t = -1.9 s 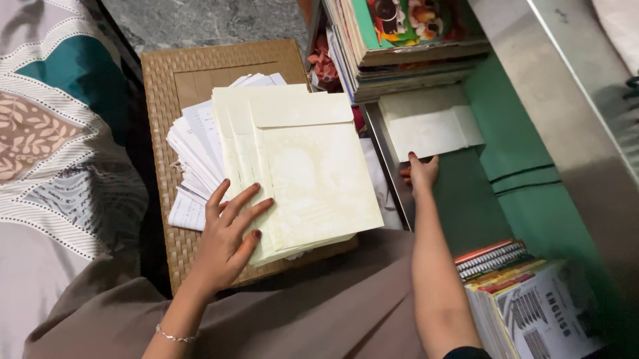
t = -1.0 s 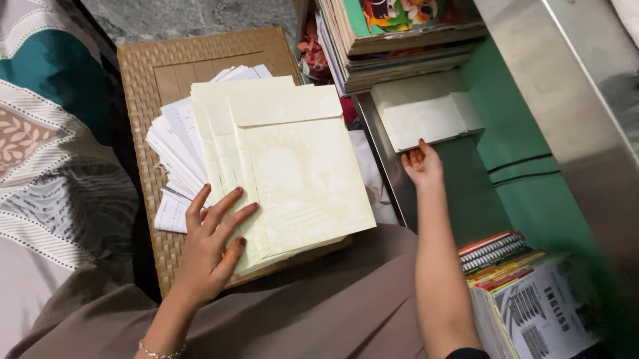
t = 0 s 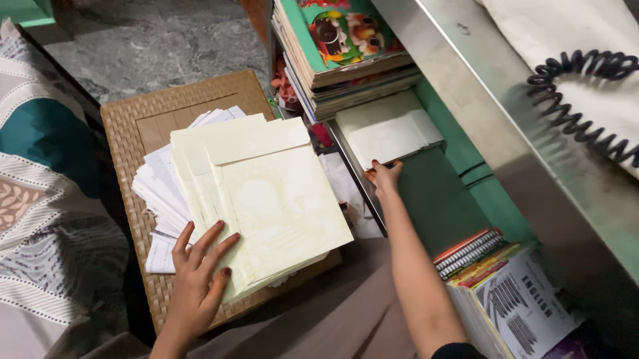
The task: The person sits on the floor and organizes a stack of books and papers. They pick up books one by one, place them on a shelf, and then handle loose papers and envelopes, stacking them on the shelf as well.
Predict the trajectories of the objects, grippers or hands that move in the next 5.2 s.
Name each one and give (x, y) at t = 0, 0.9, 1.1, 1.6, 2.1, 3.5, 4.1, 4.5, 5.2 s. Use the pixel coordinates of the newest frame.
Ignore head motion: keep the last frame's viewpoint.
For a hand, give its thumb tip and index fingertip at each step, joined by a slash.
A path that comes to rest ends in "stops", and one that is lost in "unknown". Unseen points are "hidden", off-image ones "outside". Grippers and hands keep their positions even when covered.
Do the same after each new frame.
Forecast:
cream paper envelope: (280, 197) (280, 197) (277, 202) (288, 198) (387, 150) (390, 133) (389, 126) stops
right hand: (373, 162)/(389, 158) (337, 205)/(326, 202) (337, 217)/(328, 210) (355, 203)/(349, 194) (405, 187)/(406, 181) (363, 167)/(383, 156) (360, 162)/(383, 153) (366, 158)/(394, 151) (365, 160)/(390, 152)

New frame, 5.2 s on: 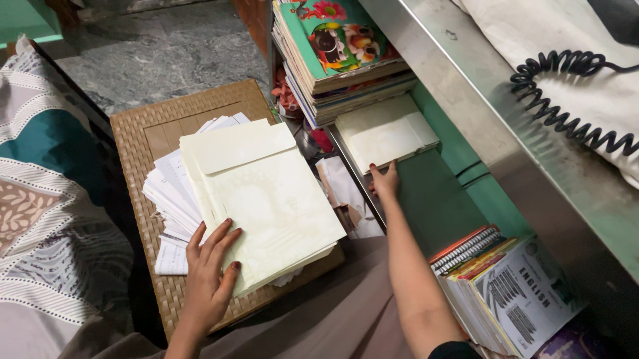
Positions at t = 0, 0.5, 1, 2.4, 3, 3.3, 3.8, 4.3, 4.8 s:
cream paper envelope: (386, 135) (383, 154) (383, 154) (383, 154) (383, 154) (383, 154) hidden hidden hidden
cream paper envelope: (270, 199) (270, 199) (270, 199) (406, 160) (393, 157) (394, 153) (395, 140) (395, 135) (389, 142)
right hand: (370, 167)/(395, 158) (360, 178)/(366, 172) (346, 210)/(338, 204) (401, 199)/(408, 187) (376, 186)/(399, 178) (369, 188)/(397, 172) (370, 174)/(407, 166) (372, 173)/(404, 161) (352, 192)/(356, 183)

